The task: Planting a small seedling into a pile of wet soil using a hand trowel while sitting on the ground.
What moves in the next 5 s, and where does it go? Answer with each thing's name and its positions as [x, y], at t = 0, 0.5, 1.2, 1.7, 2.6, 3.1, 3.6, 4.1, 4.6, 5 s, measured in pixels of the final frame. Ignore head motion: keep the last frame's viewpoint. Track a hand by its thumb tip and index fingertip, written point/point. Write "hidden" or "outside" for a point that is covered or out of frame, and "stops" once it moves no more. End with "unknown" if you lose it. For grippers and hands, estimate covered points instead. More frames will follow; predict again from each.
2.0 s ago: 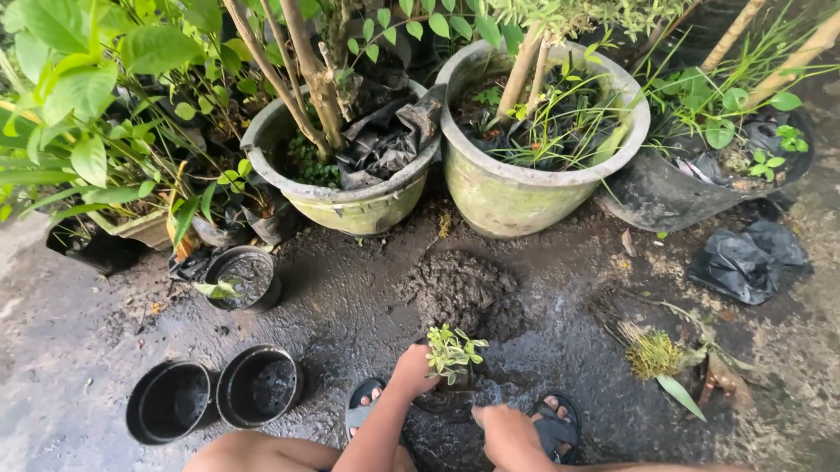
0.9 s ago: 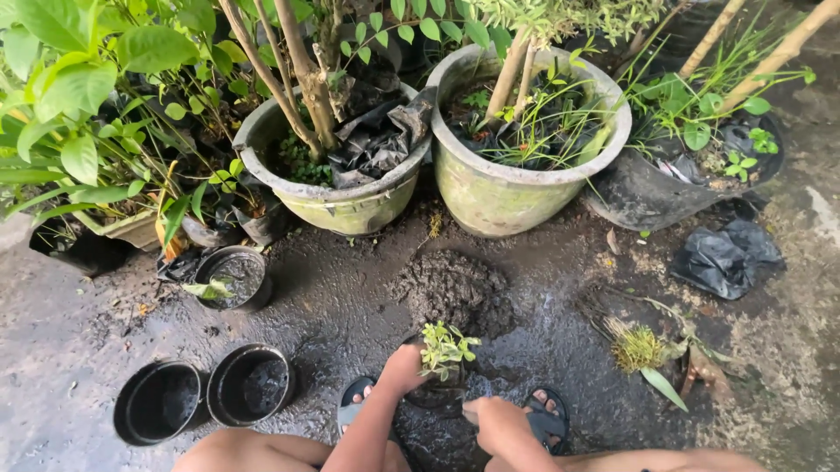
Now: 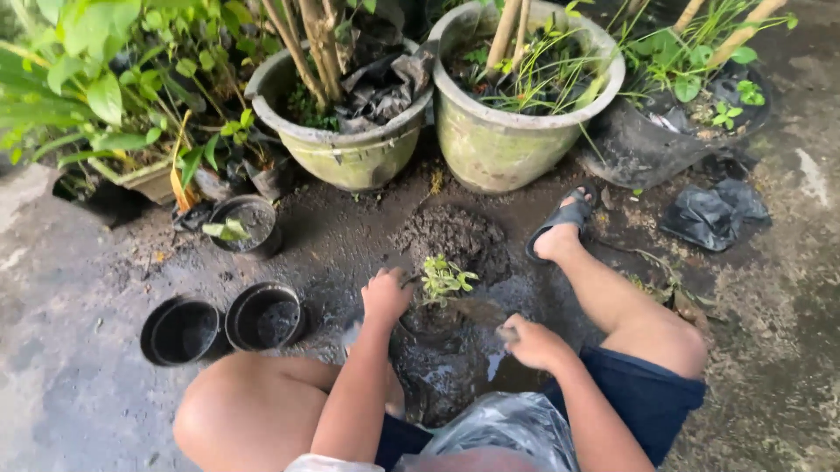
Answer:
hand trowel: [483, 315] [495, 306] [471, 296] [486, 305] [471, 315] [460, 313] [461, 320] [447, 337] stops
left hand: [409, 288]/[403, 275] [434, 239]/[428, 235] [425, 250]/[427, 247] [414, 317]/[416, 293] [413, 310]/[410, 307] [415, 309]/[413, 306] stops
right hand: [510, 344]/[510, 329] [503, 325]/[517, 326] [471, 310]/[477, 317] [494, 320]/[502, 322] [479, 347]/[486, 331] [467, 337]/[470, 332] [468, 343]/[472, 340] [464, 354]/[468, 349] [459, 351]/[463, 351] [463, 350]/[468, 366]

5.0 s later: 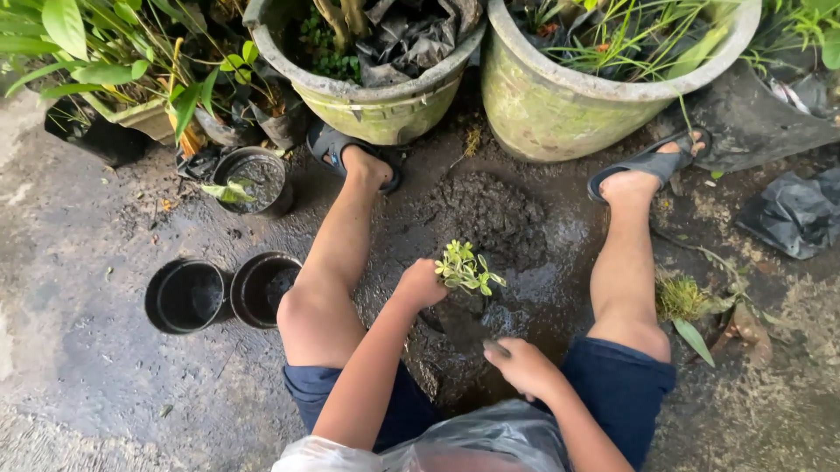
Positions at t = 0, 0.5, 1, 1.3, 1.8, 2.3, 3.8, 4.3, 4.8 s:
hand trowel: [470, 332] [469, 327] [464, 328] [462, 323] [494, 329] [482, 318] [520, 312] [505, 297] [467, 345]
left hand: [444, 286]/[439, 280] [445, 286]/[441, 283] [449, 286]/[442, 283] [450, 286]/[445, 281] [445, 285]/[444, 279] [443, 289]/[437, 289] [424, 282]/[427, 261] [425, 296]/[421, 280] [432, 266]/[432, 257]
right hand: [491, 351]/[495, 367] [484, 357]/[493, 356] [487, 345]/[486, 358] [477, 338]/[474, 354] [519, 353]/[524, 360] [504, 333]/[514, 326] [546, 340]/[550, 328] [513, 321]/[519, 310] [485, 369]/[494, 367]

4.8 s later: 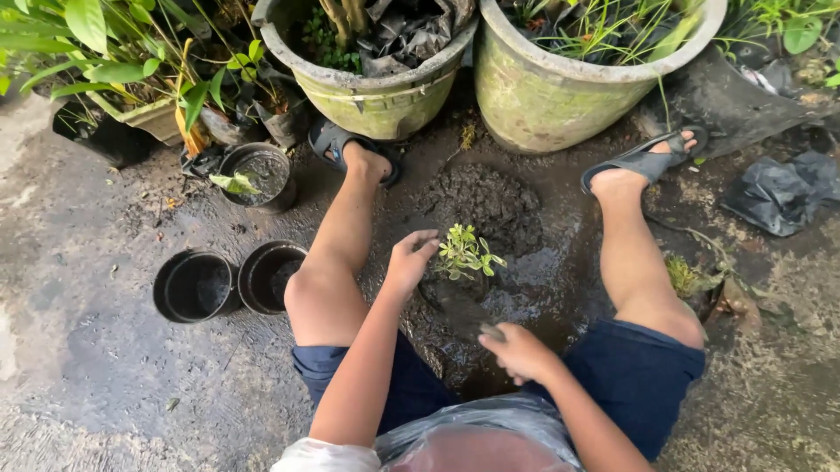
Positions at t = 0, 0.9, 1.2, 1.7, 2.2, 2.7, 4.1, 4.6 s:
hand trowel: [470, 319] [465, 317] [513, 316] [553, 270] [529, 259] [523, 247] [489, 315] [492, 302]
left hand: [435, 242]/[434, 235] [425, 233]/[444, 241] [429, 300]/[416, 303] [532, 288]/[529, 278] [541, 254]/[522, 257] [551, 275]/[559, 265] [437, 244]/[444, 245] [434, 271]/[438, 262]
right hand: [488, 339]/[497, 340] [479, 339]/[485, 341] [530, 338]/[534, 343] [540, 295]/[549, 298] [529, 275]/[528, 284] [533, 288]/[526, 279] [498, 340]/[508, 336] [495, 326]/[508, 320]

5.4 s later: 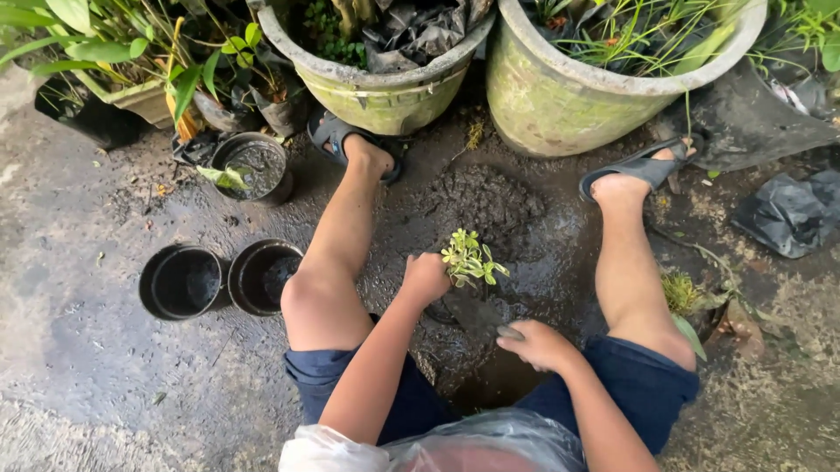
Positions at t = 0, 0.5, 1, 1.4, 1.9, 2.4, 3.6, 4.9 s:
hand trowel: [483, 320] [468, 320] [458, 321] [486, 327] [492, 296] [491, 294] [462, 320] [498, 323]
small variegated seedling: [471, 260] [472, 262] [474, 264] [470, 266] [460, 272] [456, 263] [470, 266] [456, 274]
left hand: [448, 280]/[444, 278] [446, 275]/[444, 272] [450, 276]/[445, 272] [438, 278]/[438, 275] [439, 277]/[433, 284] [434, 266]/[428, 274] [439, 274]/[436, 269] [437, 284]/[435, 285]
right hand: [504, 342]/[514, 351] [482, 340]/[489, 336] [471, 345]/[476, 342] [509, 351]/[513, 350] [498, 310]/[501, 296] [501, 309]/[502, 295] [479, 339]/[482, 336] [519, 350]/[522, 342]

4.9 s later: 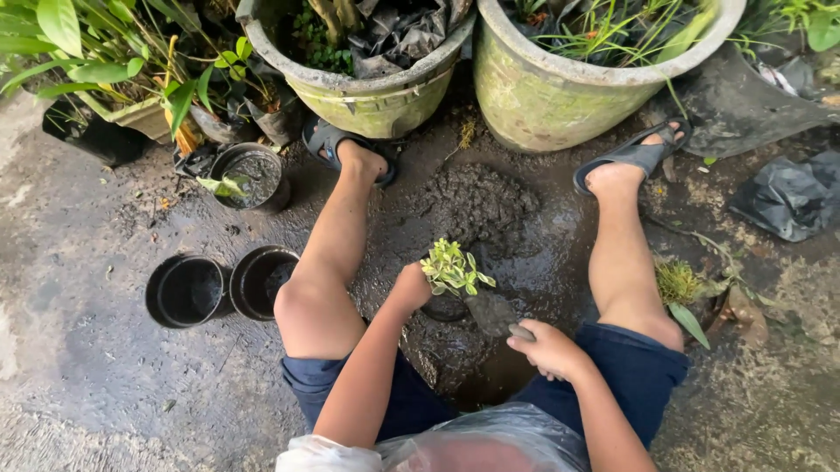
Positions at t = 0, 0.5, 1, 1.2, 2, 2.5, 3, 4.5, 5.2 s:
hand trowel: [495, 316] [485, 305] [496, 299] [496, 290] [561, 281] [527, 265] [522, 261] [492, 301] [482, 309]
small variegated seedling: [454, 269] [464, 271] [465, 271] [467, 272] [481, 263] [481, 263] [481, 263] [458, 264] [460, 267]
left hand: [435, 279]/[433, 280] [429, 289]/[443, 275] [425, 289]/[445, 276] [424, 287]/[444, 273] [551, 294]/[555, 275] [537, 287]/[513, 277] [557, 287]/[560, 260] [441, 279]/[430, 282] [439, 281]/[429, 284]
right hand: [516, 342]/[520, 334] [491, 323]/[502, 311] [502, 315]/[502, 299] [509, 304]/[503, 289] [554, 309]/[561, 303] [531, 288]/[529, 285] [533, 296]/[533, 290] [498, 323]/[506, 316] [488, 327]/[493, 319]

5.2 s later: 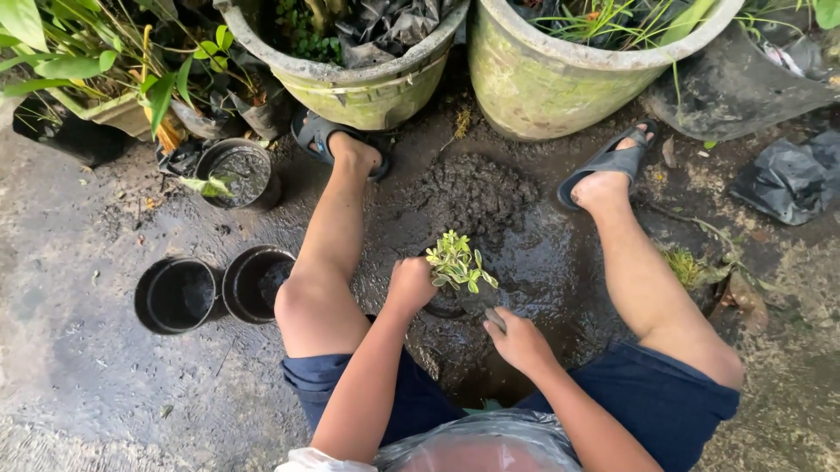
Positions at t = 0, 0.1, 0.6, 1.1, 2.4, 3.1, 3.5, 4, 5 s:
hand trowel: [482, 305] [482, 306] [479, 319] [482, 315] [514, 314] [555, 246] [523, 247] [523, 263] [542, 234]
left hand: [437, 277]/[427, 281] [439, 276]/[429, 279] [440, 275]/[429, 278] [440, 273]/[430, 275] [492, 315]/[480, 314] [545, 263]/[520, 266] [534, 267]/[503, 270] [535, 283]/[509, 288] [417, 197]/[408, 188]
right hand: [488, 324]/[494, 316] [489, 326]/[495, 318] [495, 335]/[501, 322] [504, 334]/[508, 321] [531, 337]/[536, 329] [551, 275]/[557, 277] [531, 278]/[529, 288] [536, 271]/[539, 274] [539, 277]/[556, 264]

